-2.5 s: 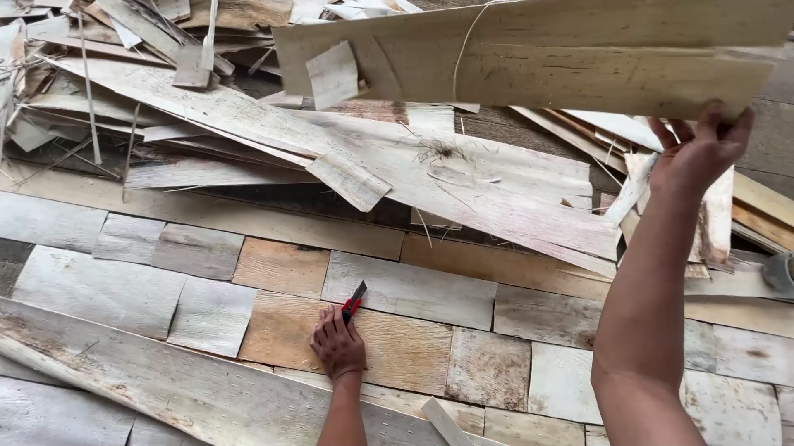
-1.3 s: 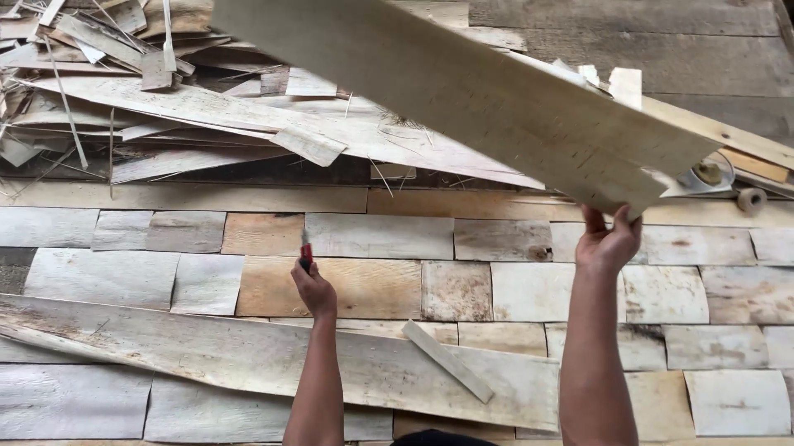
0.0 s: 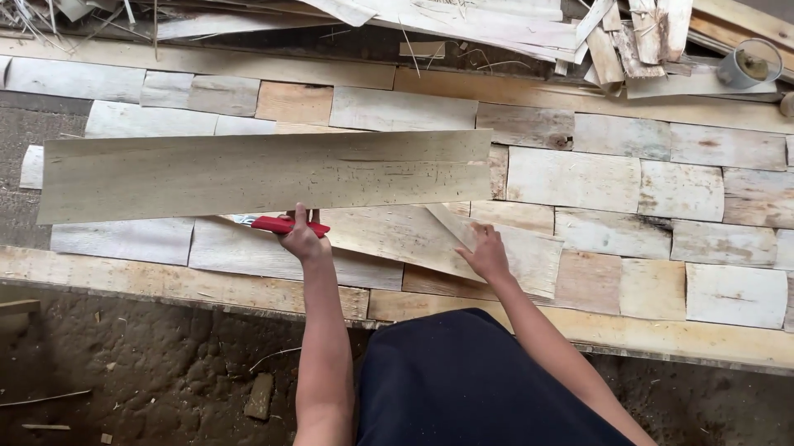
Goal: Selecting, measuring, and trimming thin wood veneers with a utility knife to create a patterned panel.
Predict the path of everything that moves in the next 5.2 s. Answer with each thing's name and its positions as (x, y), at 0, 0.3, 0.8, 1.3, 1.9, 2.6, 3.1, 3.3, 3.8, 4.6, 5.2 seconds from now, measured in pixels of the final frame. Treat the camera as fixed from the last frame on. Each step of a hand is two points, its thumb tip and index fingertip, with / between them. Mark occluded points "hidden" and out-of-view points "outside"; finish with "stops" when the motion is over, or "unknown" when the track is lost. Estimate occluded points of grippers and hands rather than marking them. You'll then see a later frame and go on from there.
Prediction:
tan veneer sheet with split end: (273, 173) (279, 173) (306, 177) (274, 173) (283, 189) (315, 196) (311, 194) (311, 192) (341, 212) (323, 243) (343, 275)
red utility knife: (283, 225) (282, 227) (278, 227) (261, 232) (250, 241) (287, 231) (301, 228) (307, 225) (322, 252) (348, 272) (372, 285)
long whitish veneer sheet: (341, 229) (341, 229) (341, 229) (337, 230) (339, 101) outside outside (517, 59) stops
narrow wooden guide strip: (457, 228) (435, 232) (441, 237) hidden hidden (533, 29) (531, 30) (518, 52) stops
left hand: (298, 206)/(285, 223) (296, 210)/(284, 224) (293, 211)/(283, 226) (270, 212)/(262, 229) (262, 223)/(255, 238) (301, 216)/(290, 227) (315, 213)/(307, 220) (321, 211)/(310, 224) (337, 239)/(324, 249) (369, 259)/(356, 260) (363, 266)/(362, 258)
right hand: (457, 249)/(472, 225) (455, 251)/(455, 232) (453, 242)/(461, 231) (473, 231)/(481, 216) (493, 195)/(500, 172) (529, 38)/(558, 21) (545, 0)/outside (484, 88)/(486, 84) (532, 217)/(529, 224) (597, 255)/(577, 273) (587, 278)/(581, 273)

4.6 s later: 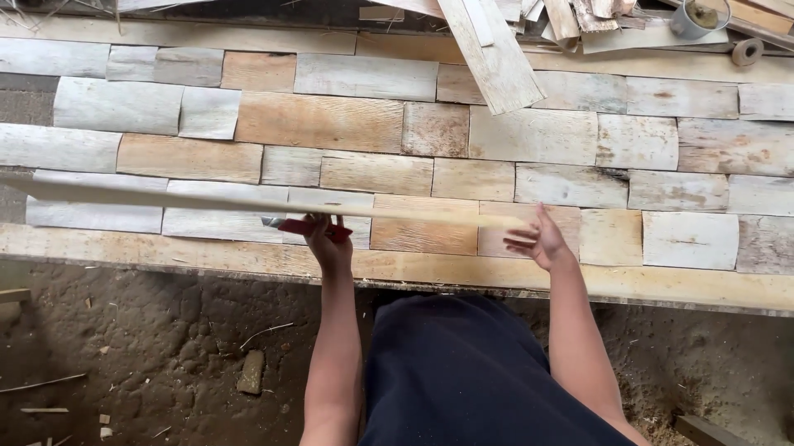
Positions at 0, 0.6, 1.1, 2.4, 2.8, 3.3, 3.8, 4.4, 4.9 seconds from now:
tan veneer sheet with split end: (285, 204) (306, 236) (355, 216) (380, 192) stops
red utility knife: (305, 227) (333, 242) (352, 252) (377, 204) (378, 200) (379, 200) (371, 196) (413, 175) (426, 197)
narrow wooden guide strip: (478, 15) (478, 15) (478, 15) (478, 15) (478, 15) (467, 7) (445, 50) (394, 172) (412, 190)
left hand: (325, 214)/(312, 216) (320, 222)/(320, 215) (326, 236)/(337, 226) (385, 219)/(376, 200) (386, 214)/(371, 196) (385, 212)/(380, 199) (383, 203)/(379, 195) (420, 185)/(428, 187) (422, 213)/(425, 218)
right hand: (541, 200)/(529, 224) (533, 223)/(529, 220) (543, 211)/(536, 219) (530, 115)/(532, 112) (493, 49)/(500, 44) (477, 42)/(492, 31) (464, 101)/(468, 96) (429, 218)/(434, 212) (421, 201)/(420, 201)

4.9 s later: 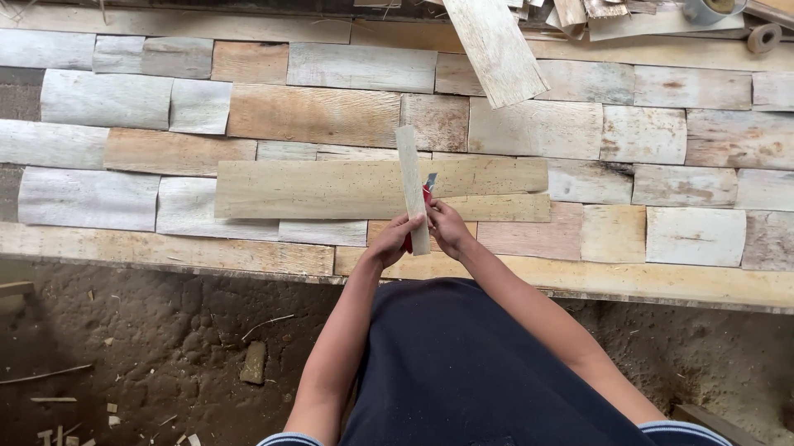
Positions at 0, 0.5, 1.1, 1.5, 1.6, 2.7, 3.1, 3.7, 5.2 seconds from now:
red utility knife: (427, 198) (478, 207) (457, 207) (449, 206) (447, 207) (443, 204) (445, 194) (430, 174) (431, 175)
narrow wooden guide strip: (413, 190) (430, 207) (422, 193) stops
left hand: (423, 215)/(426, 220) (386, 217)/(400, 207) (386, 192)/(402, 171) (419, 197)/(419, 174) (419, 199)/(419, 176) (419, 208)/(418, 171) stops
right hand: (422, 203)/(421, 203) (469, 186)/(467, 198) (433, 213)/(442, 207) (427, 211)/(437, 210) (426, 210)/(436, 209) (423, 213)/(431, 211) (433, 194)/(440, 194) (424, 180)/(433, 182) (424, 181)/(434, 182)

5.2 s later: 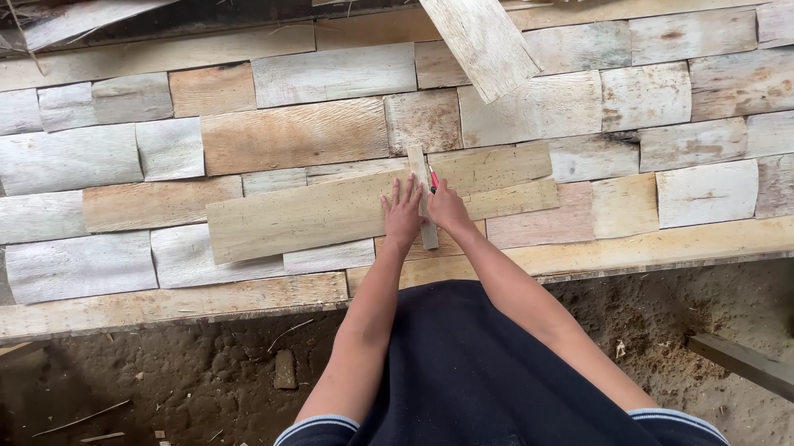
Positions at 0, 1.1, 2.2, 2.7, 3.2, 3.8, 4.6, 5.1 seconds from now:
red utility knife: (434, 185) (434, 212) (441, 197) (426, 180) (427, 190) (435, 236) (434, 193) (431, 180)
right hand: (428, 194)/(438, 191) (424, 218)/(435, 220) (435, 201)/(443, 204) (415, 189)/(428, 190) (420, 199)/(432, 200) (426, 244)/(436, 245) (429, 201)/(439, 199) (423, 185)/(433, 186)

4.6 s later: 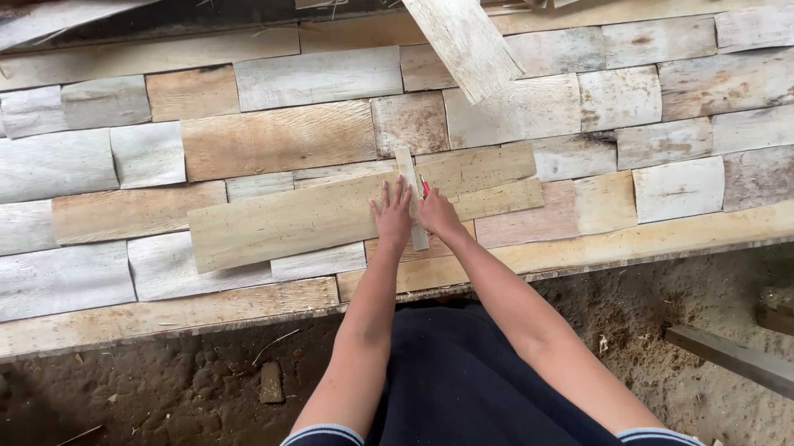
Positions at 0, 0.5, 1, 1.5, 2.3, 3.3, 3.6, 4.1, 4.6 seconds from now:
red utility knife: (426, 193) (421, 181) (424, 205) (429, 232) (434, 204) (423, 183) (423, 183) (426, 210) (427, 230)
right hand: (421, 201)/(430, 200) (414, 186)/(423, 187) (416, 215)/(425, 216) (423, 242)/(431, 242) (427, 209)/(434, 212) (413, 187)/(423, 189) (416, 188)/(424, 188) (420, 216)/(428, 217) (420, 238)/(427, 238)

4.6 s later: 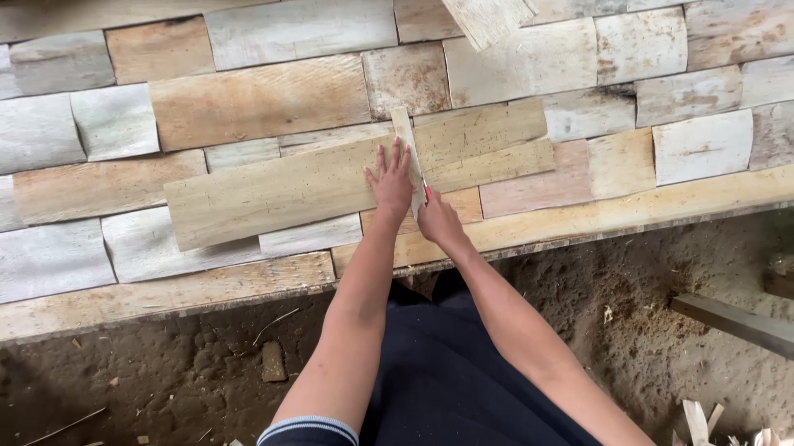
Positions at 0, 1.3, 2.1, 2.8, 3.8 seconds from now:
red utility knife: (428, 197) (421, 144) (421, 148) (424, 164) (435, 213)
right hand: (420, 206)/(428, 206) (412, 152)/(423, 153) (411, 153)/(421, 156) (420, 171)/(429, 172) (425, 225)/(436, 227)

